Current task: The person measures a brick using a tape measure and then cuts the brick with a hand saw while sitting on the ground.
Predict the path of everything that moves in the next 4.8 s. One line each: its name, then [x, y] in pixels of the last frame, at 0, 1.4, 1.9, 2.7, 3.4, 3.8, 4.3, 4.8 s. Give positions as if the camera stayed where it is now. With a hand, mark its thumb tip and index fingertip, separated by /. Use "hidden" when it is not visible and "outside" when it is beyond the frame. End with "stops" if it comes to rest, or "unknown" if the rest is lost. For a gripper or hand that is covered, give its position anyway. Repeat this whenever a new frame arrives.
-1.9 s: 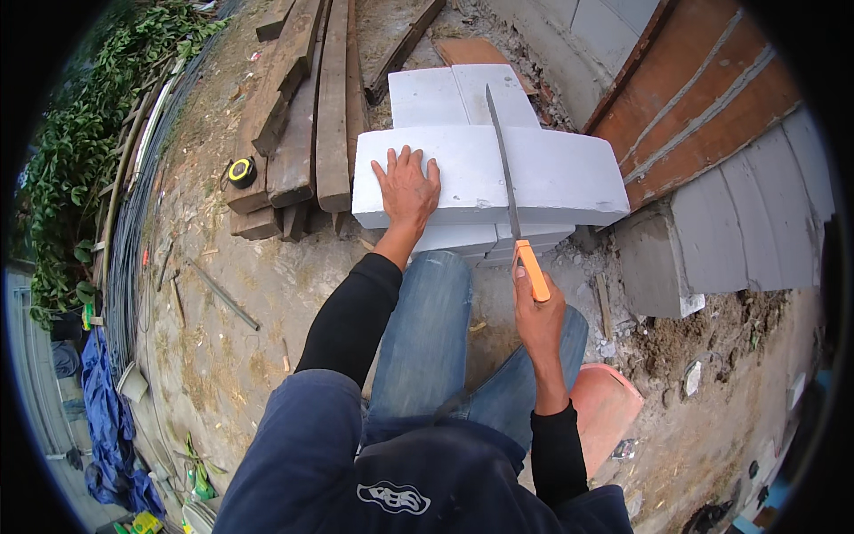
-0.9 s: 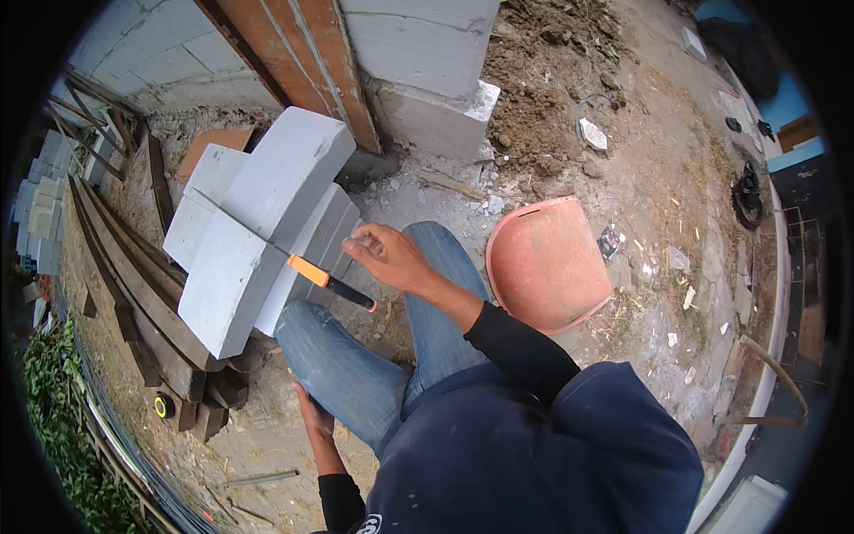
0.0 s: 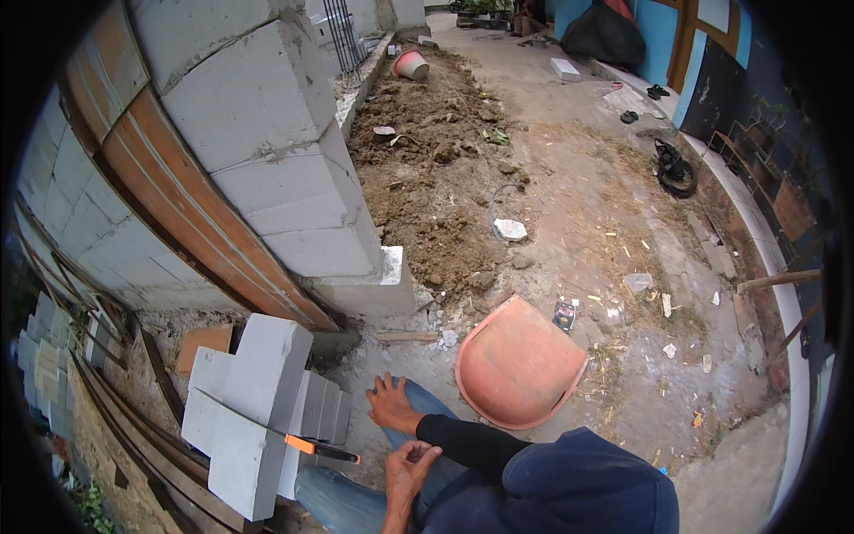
left hand: [438, 450]/[429, 451] [408, 447]/[408, 451] [400, 454]/[404, 464] [330, 443]/[338, 453] [372, 442]/[369, 444] [363, 430]/[360, 429] [353, 430]/[350, 425] [343, 432]/[339, 425]
right hand: [372, 414]/[372, 394] [355, 417]/[353, 414] [375, 445]/[376, 442] [367, 521]/[354, 505] [364, 507]/[365, 499] [346, 452]/[350, 451] [351, 477]/[357, 475] [360, 486]/[363, 482]

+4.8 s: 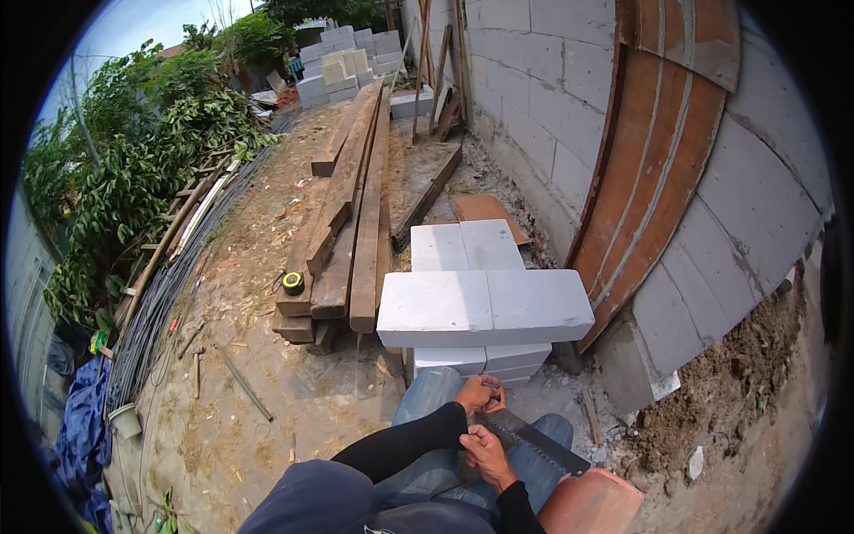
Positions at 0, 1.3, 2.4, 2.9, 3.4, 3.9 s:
left hand: [501, 394]/[503, 387] [512, 478]/[509, 463] [503, 484]/[496, 478] [498, 470]/[496, 469] [477, 385]/[475, 390] [493, 383]/[493, 384]
right hand: [466, 433]/[469, 433] [518, 386]/[519, 387] [492, 413]/[493, 413] [484, 442]/[484, 432] [474, 431]/[475, 420] [450, 455]/[457, 453]

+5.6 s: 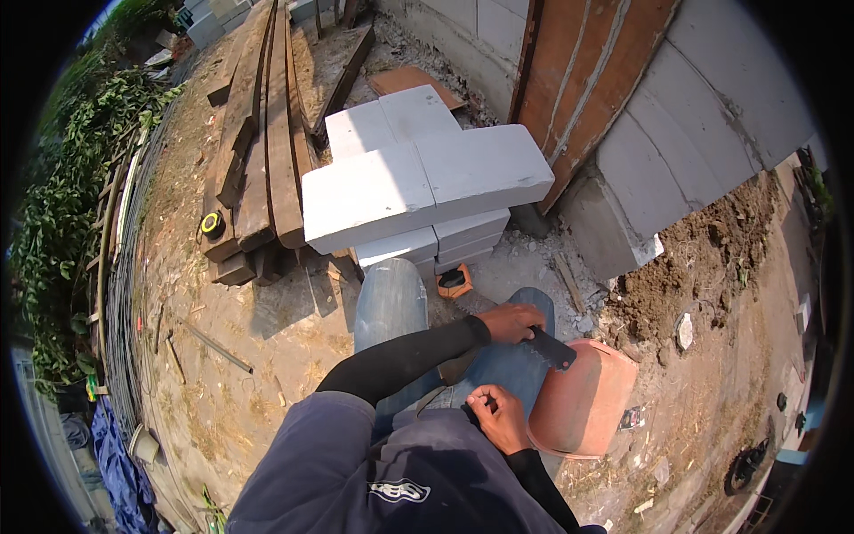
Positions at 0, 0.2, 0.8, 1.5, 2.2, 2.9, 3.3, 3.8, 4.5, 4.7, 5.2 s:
hand saw with orange handle: [504, 320] [491, 323] [481, 244] [447, 232] [430, 221] [432, 227] [461, 240] [470, 228] [470, 209] [469, 237] [473, 247]
left hand: [530, 339]/[542, 330] [505, 325]/[508, 319] [436, 209]/[421, 217] [350, 134]/[349, 137] [406, 179]/[398, 170] [399, 180]/[393, 170] [398, 179]/[393, 169] [390, 179]/[385, 166] [387, 178]/[382, 166] [382, 177]/[376, 165] [389, 181]/[383, 168]
right hand: [470, 398]/[474, 396] [467, 391]/[470, 390] [448, 337]/[469, 306] [446, 340]/[457, 322] [464, 307]/[472, 305] [465, 313]/[474, 313] [456, 327]/[465, 326] [441, 310]/[455, 307] [431, 281]/[445, 281] [439, 322]/[453, 316] [446, 336]/[459, 326]

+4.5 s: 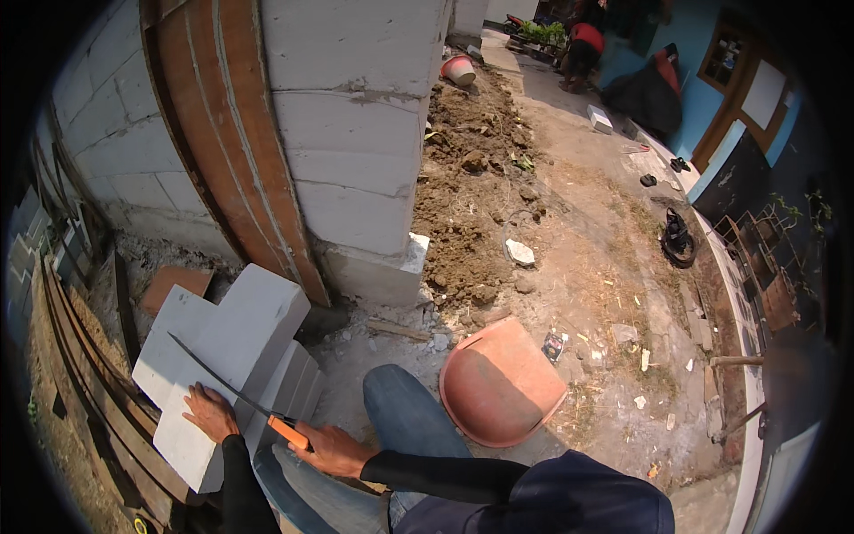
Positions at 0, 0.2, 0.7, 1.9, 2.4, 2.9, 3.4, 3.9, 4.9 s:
hand saw with orange handle: [243, 396] [262, 415] [278, 416] [251, 384] [242, 396] [256, 409] [280, 420] [290, 427] [339, 425]
right hand: [293, 448]/[303, 438] [328, 469]/[333, 454] [346, 472]/[347, 456] [307, 432]/[322, 431] [308, 441]/[321, 440] [316, 457]/[325, 449] [351, 470]/[356, 460] [366, 478]/[370, 469] [427, 466]/[438, 466]

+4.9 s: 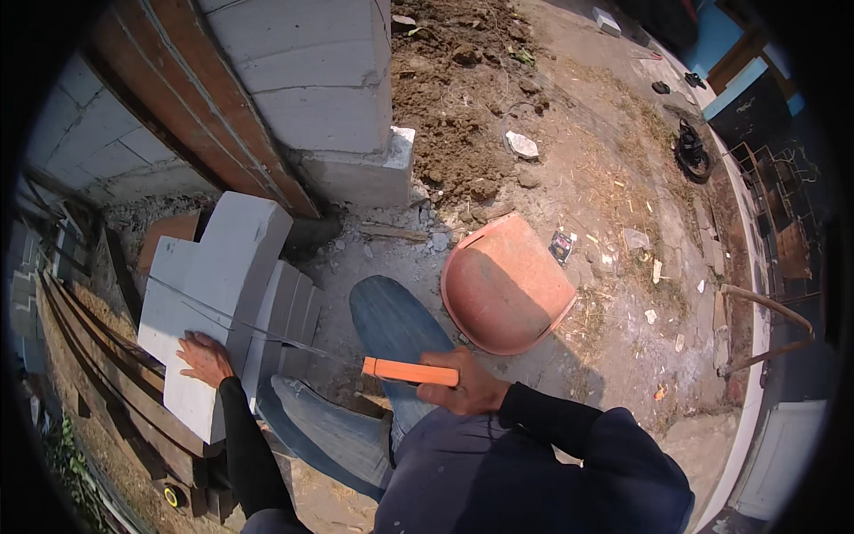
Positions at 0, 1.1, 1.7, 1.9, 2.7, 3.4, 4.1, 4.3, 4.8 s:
hand saw with orange handle: [320, 352] [351, 287] stops
long white concrete brick: [220, 308] [220, 308] [220, 318] [219, 308] [231, 320] [192, 313] [196, 308] [198, 301] [226, 327]
left hand: [199, 335]/[187, 333] [209, 442]/[212, 442] [223, 442]/[229, 432] [216, 426]/[220, 422] [196, 436]/[217, 429] [146, 396]/[160, 419] [144, 413]/[162, 405] [162, 403]/[174, 405] [177, 430]/[200, 443]
right hand: [413, 392]/[428, 388] [441, 306]/[446, 299] [265, 215]/[287, 184] [270, 208]/[287, 180] [275, 208]/[292, 194] [202, 193]/[234, 162] [197, 178]/[228, 151] [236, 193]/[260, 171] [255, 206]/[285, 190]

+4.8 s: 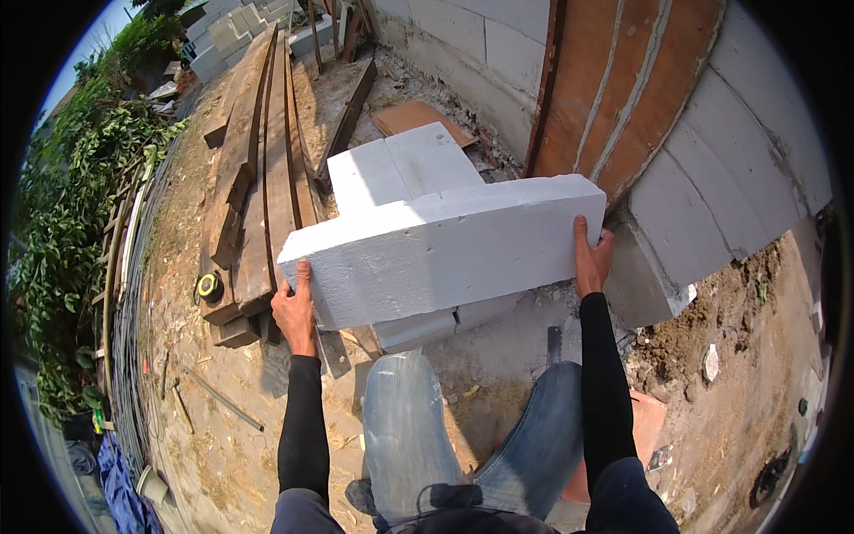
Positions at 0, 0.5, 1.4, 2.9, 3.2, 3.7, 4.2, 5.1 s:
long white concrete brick: [442, 250] [438, 225] [448, 228] [438, 225] stops
yellow and black tape measure: [209, 286] [209, 286] [209, 286] [203, 278] [203, 287] [355, 376] [467, 414] [334, 282]
left hand: [304, 259]/[302, 285] [330, 236]/[306, 248] [331, 229]/[301, 227] [213, 276]/[192, 263] [220, 283]/[205, 275] [342, 348]/[364, 338] [484, 408]/[474, 396] [340, 281]/[334, 280]
right hand: [577, 214]/[593, 226] [544, 185]/[578, 196] [580, 396]/[584, 394] [558, 425]/[536, 427] [565, 419]/[551, 423] [493, 375]/[494, 356] [484, 405]/[483, 404] [576, 223]/[574, 223]

